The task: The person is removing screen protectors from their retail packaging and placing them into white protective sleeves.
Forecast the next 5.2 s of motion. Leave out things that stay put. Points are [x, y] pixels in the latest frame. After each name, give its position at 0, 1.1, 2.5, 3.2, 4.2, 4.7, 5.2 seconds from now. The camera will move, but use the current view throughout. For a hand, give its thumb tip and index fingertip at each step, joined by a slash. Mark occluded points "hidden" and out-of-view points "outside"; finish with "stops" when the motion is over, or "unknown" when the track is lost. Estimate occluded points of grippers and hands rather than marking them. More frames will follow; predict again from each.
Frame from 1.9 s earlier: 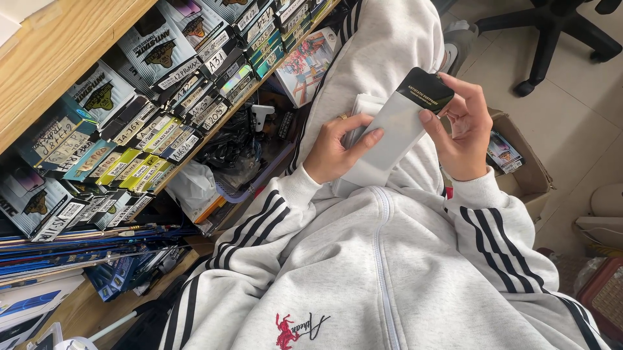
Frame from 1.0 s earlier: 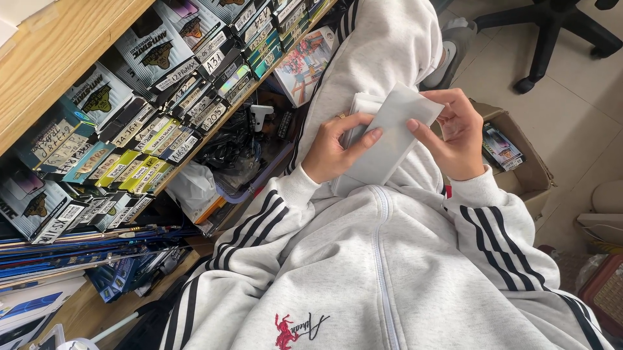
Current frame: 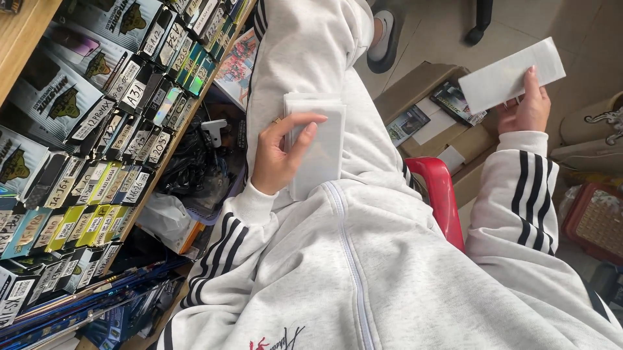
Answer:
stack of white sleeves: [315, 146] [318, 148] [307, 139] [293, 144] [289, 145] stops
black screen protector with gold print: hidden hidden hidden hidden [311, 142] [313, 107] [312, 91]
left hand: [315, 131]/[323, 123] [314, 134]/[326, 122] [297, 119]/[279, 76] [310, 136]/[303, 135] [306, 135]/[300, 136] [307, 135]/[302, 139] [302, 130]/[303, 133]
right hand: [535, 71]/[524, 71] [485, 48]/[478, 47] [321, 95]/[324, 89] [304, 78]/[302, 77] [298, 92]/[306, 93] [306, 46]/[311, 56] [312, 44]/[312, 59]

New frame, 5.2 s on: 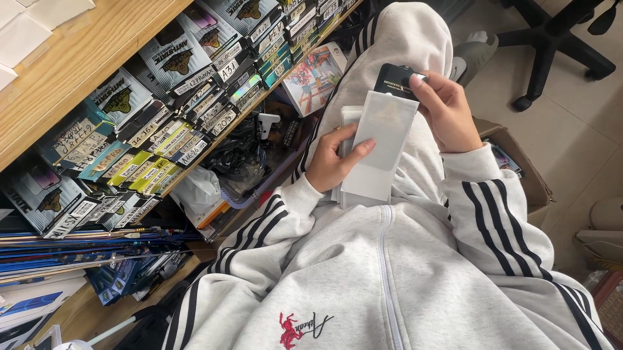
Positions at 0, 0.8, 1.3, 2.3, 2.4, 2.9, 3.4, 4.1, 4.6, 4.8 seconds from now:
black screen protector with gold print: [391, 115] [493, 50] [407, 95] [394, 93] [398, 96] [399, 99] [405, 96] [401, 102] stops
left hand: [375, 146]/[372, 149] [366, 142]/[370, 137] [364, 139]/[371, 142] [362, 131]/[370, 135] [363, 132]/[371, 134] [364, 135]/[372, 136] [362, 130]/[370, 139] [366, 136]/[366, 144] [366, 136]/[371, 136] [366, 136]/[368, 142]
right hand: [406, 76]/[401, 88] [544, 46]/[532, 46] [436, 72]/[427, 66] [393, 129]/[370, 106] [397, 141]/[371, 123] [439, 96]/[431, 60] [400, 163]/[379, 149] [433, 99]/[433, 61] [399, 126]/[382, 100] [430, 96]/[435, 58]

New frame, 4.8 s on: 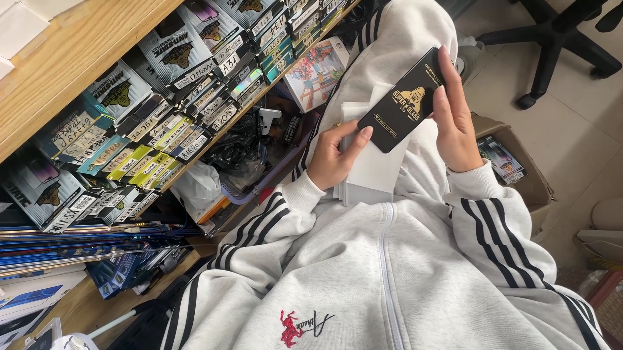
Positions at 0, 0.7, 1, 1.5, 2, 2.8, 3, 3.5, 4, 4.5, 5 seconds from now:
right hand: [436, 94]/[441, 55] [393, 144]/[372, 123] [423, 106]/[416, 66] [406, 130]/[384, 105] [437, 97]/[451, 52] [432, 104]/[435, 61] [447, 93]/[459, 49] [404, 151]/[387, 116] [401, 162]/[381, 151] [425, 104]/[419, 71] [407, 113]/[397, 76]

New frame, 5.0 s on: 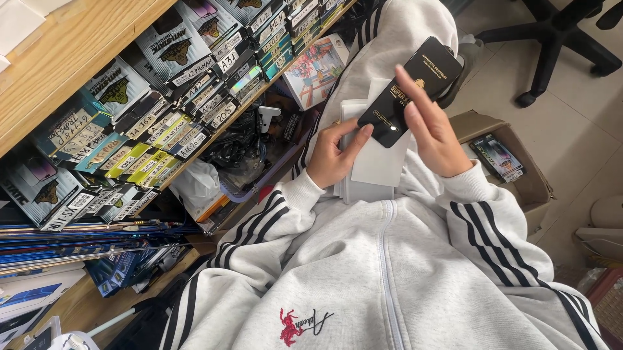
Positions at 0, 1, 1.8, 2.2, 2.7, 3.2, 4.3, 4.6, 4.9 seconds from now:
white protective sleeve: [385, 135] [384, 136] [375, 151] stops
black screen protector with gold print: [410, 92] [411, 93] [407, 108] [468, 54] [429, 65] [470, 46] [445, 55] [426, 61] [451, 54]
left hand: [371, 132]/[374, 132] [370, 131]/[377, 135] [365, 128]/[369, 140] [370, 135]/[363, 141] [367, 133]/[371, 125] [371, 137]/[366, 139] stops
right hand: [407, 111]/[398, 74] [449, 83]/[493, 42] [405, 118]/[413, 103] [467, 72]/[484, 51] [428, 80]/[437, 58] [467, 58]/[497, 27] [443, 68]/[459, 55] [424, 78]/[436, 62] [450, 66]/[467, 46]

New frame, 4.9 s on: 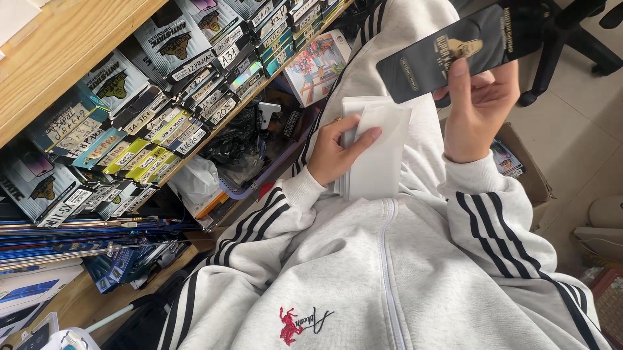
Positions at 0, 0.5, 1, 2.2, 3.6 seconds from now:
black screen protector with gold print: [460, 51] [456, 50] [439, 57] [393, 116] hidden
right hand: [458, 63]/[477, 42] [453, 64]/[470, 48] [439, 74]/[452, 62] [419, 86]/[424, 68] [404, 113]/[404, 103]

